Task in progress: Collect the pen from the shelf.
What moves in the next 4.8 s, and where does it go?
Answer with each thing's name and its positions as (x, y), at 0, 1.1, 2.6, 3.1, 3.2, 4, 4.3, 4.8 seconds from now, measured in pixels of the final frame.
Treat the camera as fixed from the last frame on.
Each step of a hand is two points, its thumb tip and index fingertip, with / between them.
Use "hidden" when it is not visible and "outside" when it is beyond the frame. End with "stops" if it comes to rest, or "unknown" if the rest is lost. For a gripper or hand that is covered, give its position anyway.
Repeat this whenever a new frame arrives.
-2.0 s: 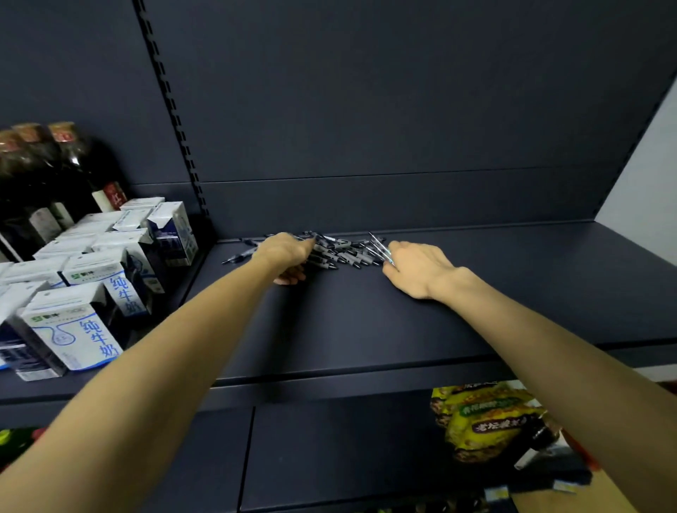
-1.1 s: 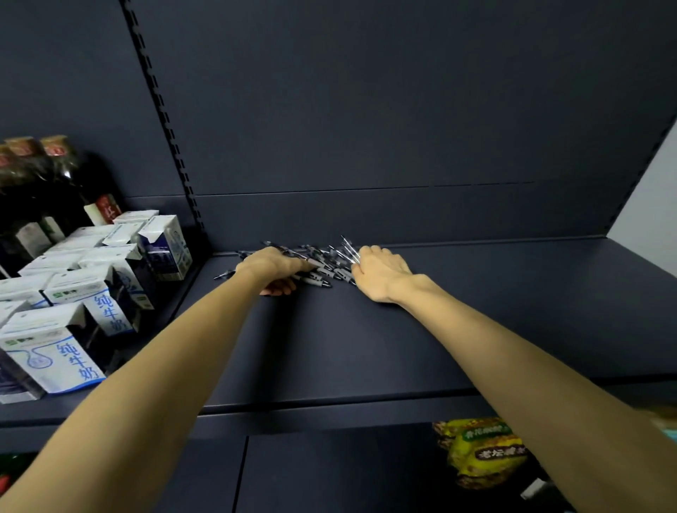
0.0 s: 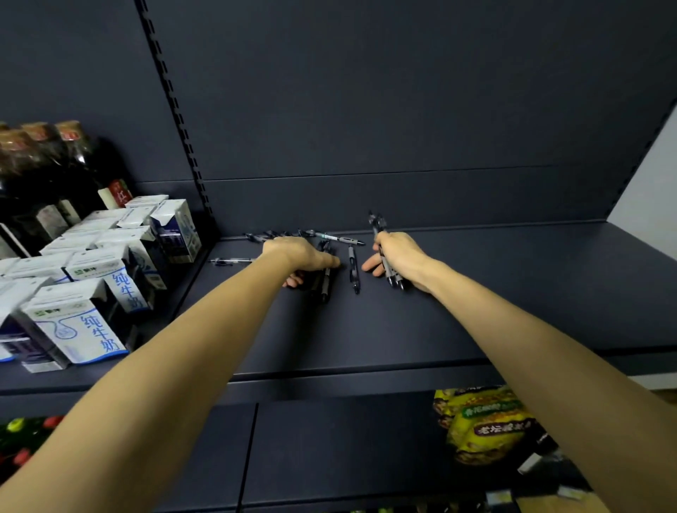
large bunch of black gel pens: (318, 269) (320, 273) (313, 197) (319, 216) (320, 212) (303, 197) (306, 211) (288, 241)
small bunch of black gel pens: (385, 254) (388, 252) (382, 239) (380, 239) (380, 239) (389, 245) (384, 254) (386, 283)
left hand: (340, 261)/(306, 274) (338, 251)/(306, 264) (327, 213)/(315, 200) (338, 228)/(330, 219) (336, 223)/(329, 214) (324, 201)/(310, 211) (327, 220)/(307, 229) (313, 250)/(292, 265)
right hand: (380, 238)/(375, 251) (386, 251)/(397, 263) (376, 229)/(378, 245) (374, 231)/(376, 242) (374, 232)/(378, 244) (382, 240)/(385, 252) (378, 250)/(383, 262) (380, 278)/(388, 297)

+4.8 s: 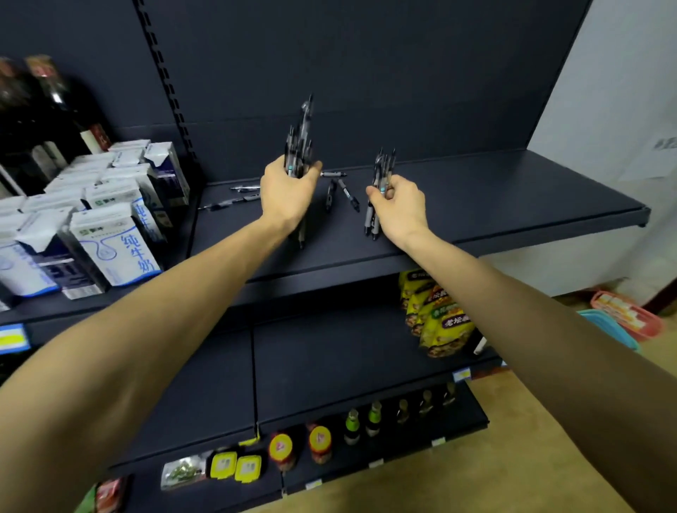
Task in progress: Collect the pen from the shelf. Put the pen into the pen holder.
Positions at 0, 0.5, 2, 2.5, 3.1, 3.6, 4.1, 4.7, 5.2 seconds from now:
large bunch of black gel pens: (298, 159) (283, 219) outside outside outside outside outside outside outside
small bunch of black gel pens: (379, 190) (380, 231) (5, 416) outside outside outside outside outside outside
left hand: (318, 166)/(305, 178) (304, 230)/(290, 243) outside outside outside outside outside outside outside
right hand: (373, 187)/(381, 202) (371, 232)/(384, 252) outside/(5, 421) outside outside outside outside outside outside

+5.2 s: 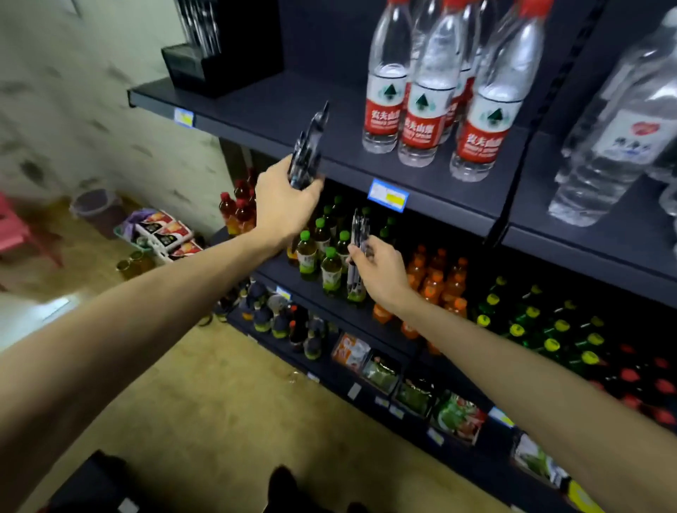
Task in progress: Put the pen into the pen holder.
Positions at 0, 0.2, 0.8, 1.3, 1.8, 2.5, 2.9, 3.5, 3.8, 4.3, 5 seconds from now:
large bunch of black gel pens: (305, 163) (248, 162) (180, 164) (156, 106) (140, 79) outside outside outside outside outside outside
small bunch of black gel pens: (358, 250) (304, 227) (226, 188) (205, 132) (173, 110) outside outside outside outside outside (181, 3)
left hand: (311, 177)/(301, 189) (259, 175)/(253, 186) (195, 170)/(191, 168) (174, 117)/(165, 124) (153, 85)/(148, 94) outside outside outside outside outside outside/(160, 1)
right hand: (346, 242)/(353, 259) (295, 224)/(301, 239) (220, 185)/(223, 200) (199, 131)/(203, 146) (174, 106)/(169, 118) outside outside outside outside outside outside

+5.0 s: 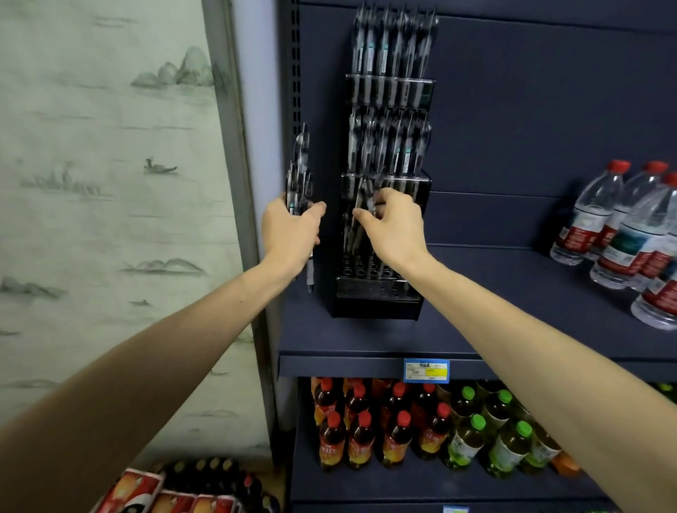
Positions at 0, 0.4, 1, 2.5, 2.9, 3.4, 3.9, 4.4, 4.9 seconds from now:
large bunch of black gel pens: (298, 193) (299, 195) (298, 199) (304, 175) (340, 171) (305, 206) (302, 225) (297, 215) (295, 213)
small bunch of black gel pens: (365, 212) (358, 214) (354, 223) (378, 225) (383, 221) (368, 223) (363, 218) (360, 221) (364, 234)
left hand: (318, 203)/(313, 211) (318, 205)/(310, 213) (320, 210)/(315, 217) (328, 182)/(325, 193) (353, 182)/(345, 197) (326, 212)/(321, 224) (320, 229)/(317, 240) (316, 221)/(311, 232) (314, 220)/(308, 233)
right hand: (355, 207)/(367, 201) (349, 216)/(360, 213) (347, 225)/(360, 226) (364, 213)/(380, 224) (372, 217)/(390, 226) (351, 218)/(372, 224) (349, 216)/(367, 219) (345, 222)/(371, 228) (350, 246)/(364, 231)

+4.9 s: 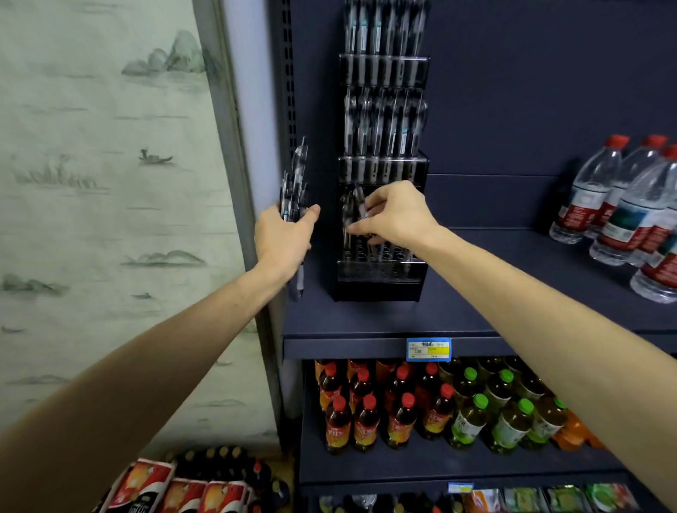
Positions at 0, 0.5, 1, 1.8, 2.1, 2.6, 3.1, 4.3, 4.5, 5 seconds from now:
large bunch of black gel pens: (293, 198) (291, 194) (302, 194) (293, 201) (306, 209) (287, 210) (279, 209) (292, 217) (303, 222) (322, 221)
small bunch of black gel pens: (363, 217) (363, 216) (362, 206) (363, 226) (362, 226) (343, 225) (334, 221) (353, 226) (354, 224) (361, 226)
left hand: (313, 205)/(307, 218) (315, 199)/(305, 214) (324, 199)/(317, 205) (323, 206)/(309, 222) (328, 217)/(319, 229) (306, 221)/(299, 232) (298, 223)/(293, 233) (316, 228)/(307, 239) (324, 237)/(315, 244) (335, 243)/(327, 250)
right hand: (349, 229)/(363, 214) (357, 199)/(364, 193) (355, 200)/(359, 202) (345, 232)/(359, 202) (345, 221)/(361, 202) (330, 210)/(355, 218) (311, 209)/(325, 204) (345, 205)/(354, 227) (351, 205)/(366, 226) (346, 160)/(347, 192)

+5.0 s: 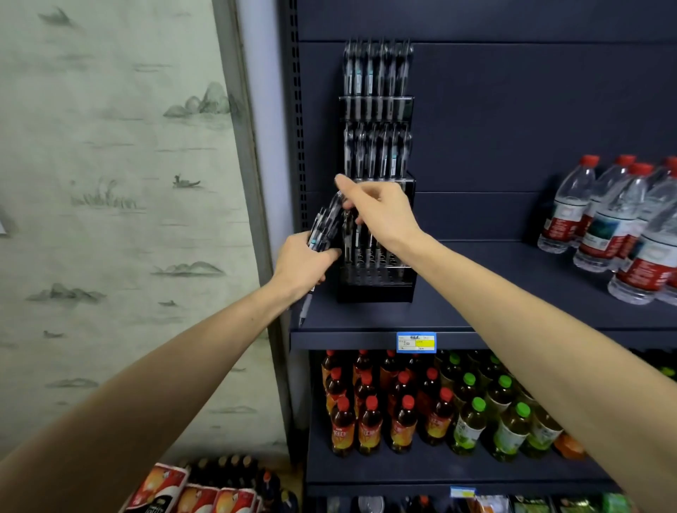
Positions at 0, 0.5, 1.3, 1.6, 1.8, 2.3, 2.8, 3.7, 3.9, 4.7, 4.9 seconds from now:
large bunch of black gel pens: (323, 231) (309, 233) (303, 218) (301, 220) (307, 223) (323, 226) (340, 246) (305, 233) (310, 230) (314, 221) (318, 219)
black gel pen: (333, 215) (387, 199) (364, 219) (360, 235) (360, 236) (360, 238) hidden hidden hidden hidden hidden
black gel pen: hidden hidden hidden hidden hidden hidden (349, 239) (372, 210) (368, 222) hidden hidden
left hand: (334, 249)/(327, 255) (326, 235)/(319, 248) (322, 213)/(319, 223) (321, 217)/(317, 227) (328, 225)/(322, 237) (347, 228)/(342, 239) (362, 254)/(358, 262) (329, 224)/(327, 240) (334, 222)/(330, 238) (348, 220)/(335, 224) (353, 217)/(343, 221)
right hand: (340, 181)/(342, 206) (390, 169)/(389, 178) (360, 193)/(365, 201) (353, 224)/(363, 228) (358, 217)/(365, 223) (366, 192)/(362, 205) (360, 222)/(356, 226) (376, 179)/(371, 184) (370, 191)/(367, 194) (353, 239)/(353, 239) (350, 244)/(353, 243)

